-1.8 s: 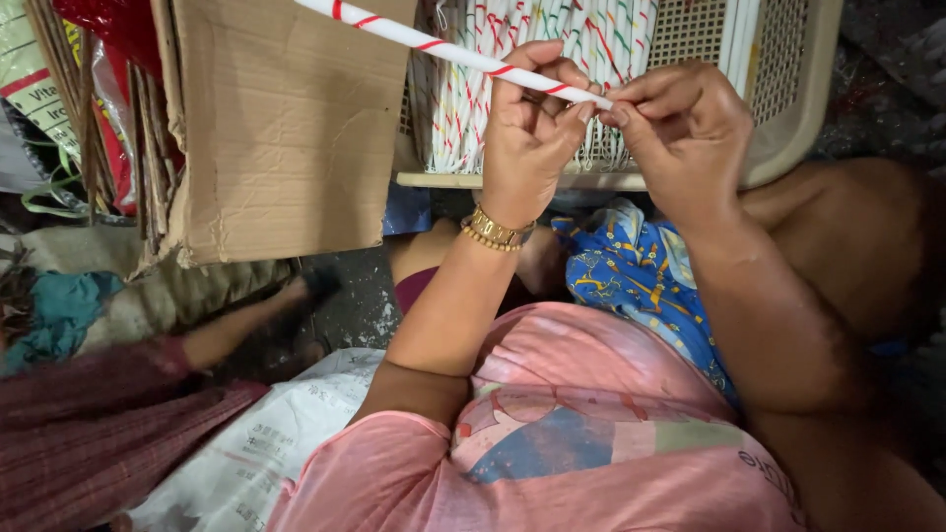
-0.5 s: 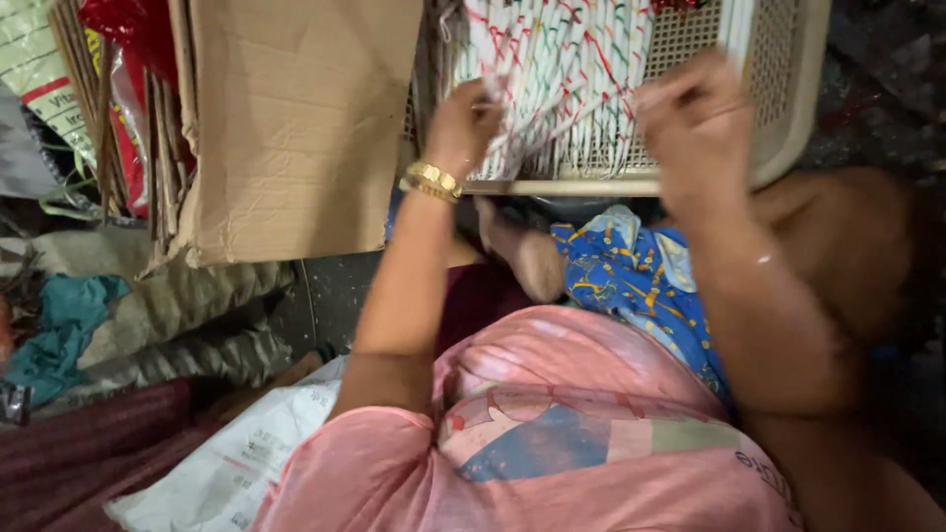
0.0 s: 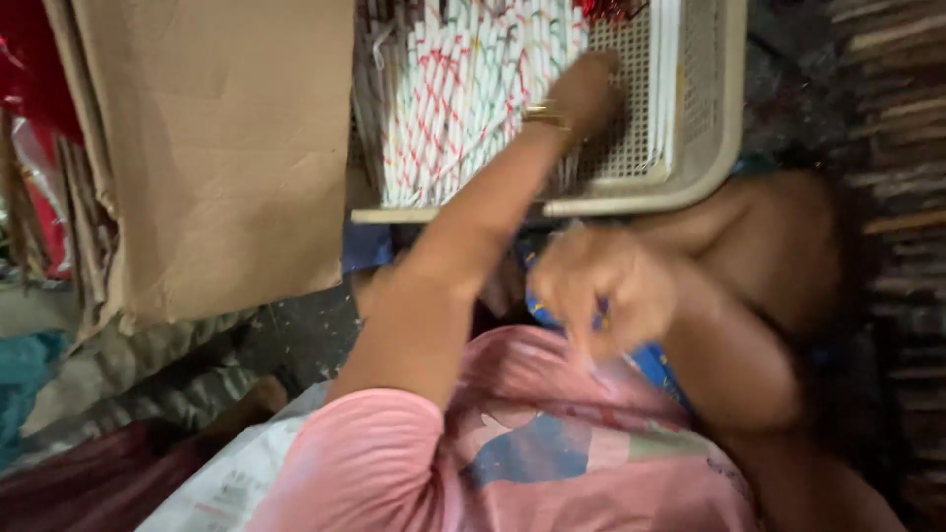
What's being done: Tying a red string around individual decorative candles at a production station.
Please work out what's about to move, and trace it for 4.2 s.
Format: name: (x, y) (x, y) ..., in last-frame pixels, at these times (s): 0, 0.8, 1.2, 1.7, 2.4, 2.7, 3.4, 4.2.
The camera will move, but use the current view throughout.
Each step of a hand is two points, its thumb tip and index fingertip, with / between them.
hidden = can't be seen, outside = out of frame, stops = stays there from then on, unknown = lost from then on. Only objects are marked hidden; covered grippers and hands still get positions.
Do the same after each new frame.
white taper candle: hidden (640, 41) (298, 39) (525, 159) (544, 181) (542, 190) (539, 197) (506, 121)
red foil string: hidden (561, 158) (570, 110) (562, 137) (586, 139) (570, 138) (561, 121) (509, 129)
left hand: (608, 92)/(611, 75) (625, 80)/(628, 84) (353, 27)/outside (538, 146)/(528, 85) (543, 154)/(545, 129) (556, 171)/(553, 124) (542, 147)/(553, 95) (472, 102)/(478, 77)
right hand: (578, 353)/(585, 343) (589, 170)/(569, 165) (583, 122)/(590, 124) (573, 132)/(580, 134) (565, 130)/(579, 127) (565, 135)/(586, 132) (572, 117)/(583, 117) (526, 141)/(533, 145)

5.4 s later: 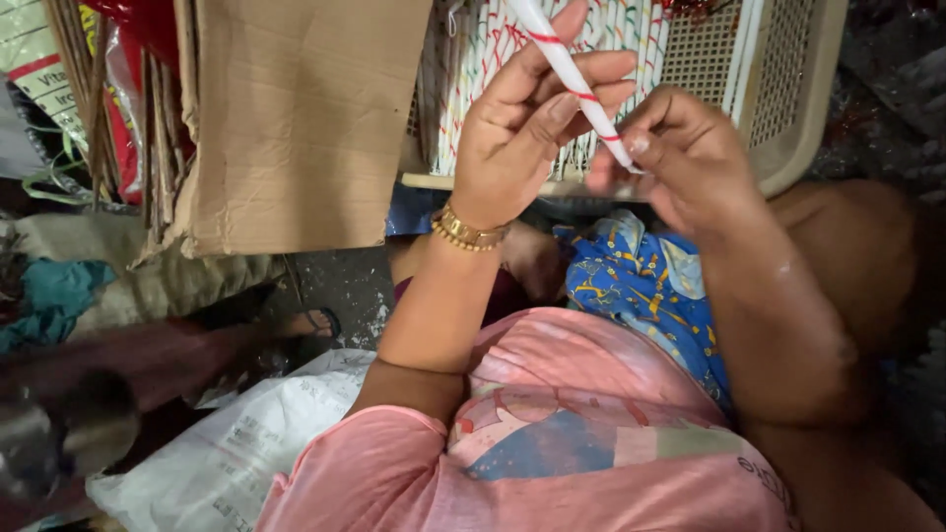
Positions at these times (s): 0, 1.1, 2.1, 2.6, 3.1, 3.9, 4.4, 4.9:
white taper candle: (569, 74) (527, 63) (492, 62) (519, 49) (439, 69) hidden hidden hidden
white taper candle: hidden hidden hidden hidden hidden (735, 47) (730, 57) (698, 92)
red foil string: (587, 98) (543, 74) (513, 74) (552, 73) (439, 73) hidden hidden hidden
left hand: (567, 103)/(574, 18) (623, 135)/(608, 52) (614, 123)/(580, 30) (617, 108)/(634, 73) (455, 140)/(441, 135) (698, 114)/(711, 81) (685, 124)/(691, 103) (659, 133)/(657, 130)
right hand: (630, 146)/(631, 146) (645, 117)/(672, 122) (629, 127)/(649, 136) (646, 118)/(657, 123) (621, 137)/(629, 138) (658, 296)/(661, 260) (620, 262)/(632, 244) (632, 168)/(618, 163)

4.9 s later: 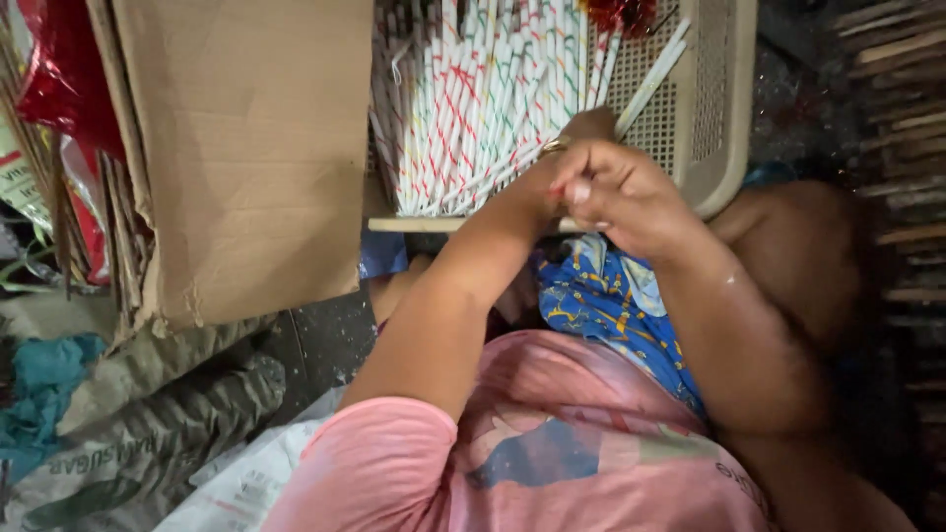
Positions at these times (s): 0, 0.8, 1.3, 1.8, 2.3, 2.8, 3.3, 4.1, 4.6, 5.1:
white taper candle: (645, 89) (474, 115) (522, 189) (538, 184) (533, 203) (520, 210) (517, 209) (466, 164) (651, 145) (614, 134)
red foil string: (557, 192) (634, 87) (561, 151) (560, 155) (547, 162) (543, 163) (541, 142) (462, 161) (486, 135) (510, 111)
left hand: (613, 133)/(612, 129) (496, 198)/(511, 151) (528, 160)/(528, 108) (544, 171)/(536, 132) (523, 168)/(536, 144) (542, 190)/(542, 141) (528, 171)/(534, 124) (397, 87)/(418, 42) (599, 114)/(590, 113) (542, 126)/(540, 133)
right hand: (567, 186)/(555, 182) (633, 104)/(638, 104) (565, 149)/(571, 148) (555, 143)/(568, 142) (548, 157)/(564, 156) (550, 162)/(570, 158) (557, 139)/(566, 145) (506, 180)/(509, 188) (584, 71)/(584, 25) (652, 130)/(634, 85)

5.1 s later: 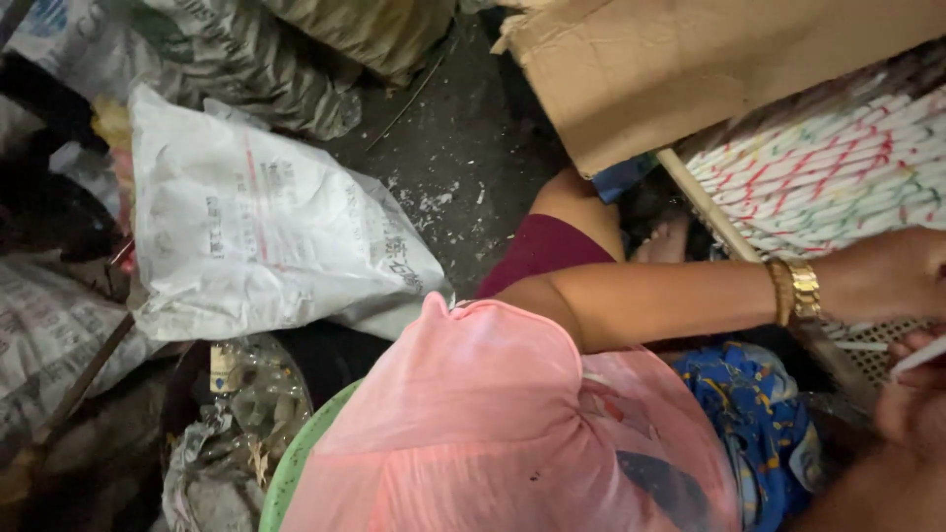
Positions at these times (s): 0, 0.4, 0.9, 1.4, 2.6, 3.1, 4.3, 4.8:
white taper candle: (919, 356) outside outside outside outside (836, 105) hidden hidden
red foil string: outside outside outside outside outside (828, 111) hidden hidden
left hand: outside/(943, 305) outside outside outside outside (765, 143)/(772, 142) outside outside
right hand: (903, 373)/(945, 334) outside outside outside outside (882, 361)/(892, 384) outside outside

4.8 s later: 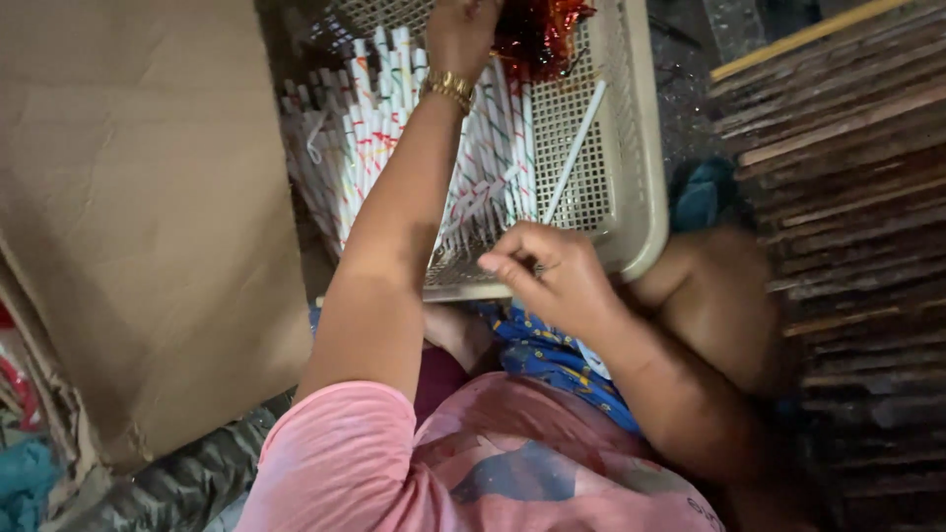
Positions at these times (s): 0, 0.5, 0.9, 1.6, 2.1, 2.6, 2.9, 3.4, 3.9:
bunch of red foil strings: hidden (537, 154) (428, 193) (433, 238) (361, 241) (423, 233) (385, 250) (446, 251) (298, 263)
left hand: outside/(477, 29) (523, 173)/(523, 168) (375, 206)/(365, 194) (435, 263)/(452, 260) (367, 249)/(366, 238) (441, 265)/(447, 237) (392, 261)/(399, 235) (460, 281)/(470, 272) (285, 283)/(291, 261)
right hand: (487, 260)/(497, 266) (523, 178)/(533, 151) (507, 197)/(505, 189) (534, 177)/(535, 156) (522, 177)/(532, 179) (462, 246)/(463, 239) (569, 153)/(574, 139) (457, 247)/(461, 249) (571, 143)/(586, 145)

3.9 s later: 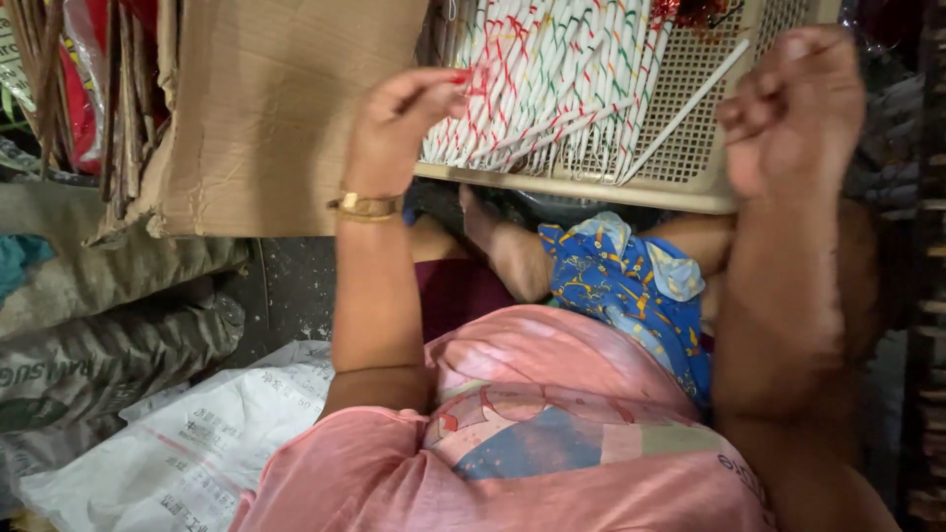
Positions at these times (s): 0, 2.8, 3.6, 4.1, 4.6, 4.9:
bunch of red foil strings: (467, 78) (464, 111) (550, 127) (609, 103) (609, 103) hidden
left hand: (450, 92)/(458, 76) (427, 78)/(431, 63) (502, 147)/(508, 134) (531, 180)/(529, 185) (553, 146)/(562, 144) (680, 75)/(682, 76)
right hand: (790, 36)/(799, 47) (734, 212)/(747, 119) (818, 32)/(796, 61) (676, 129)/(703, 65) (588, 170)/(598, 165) (575, 298)/(571, 313)

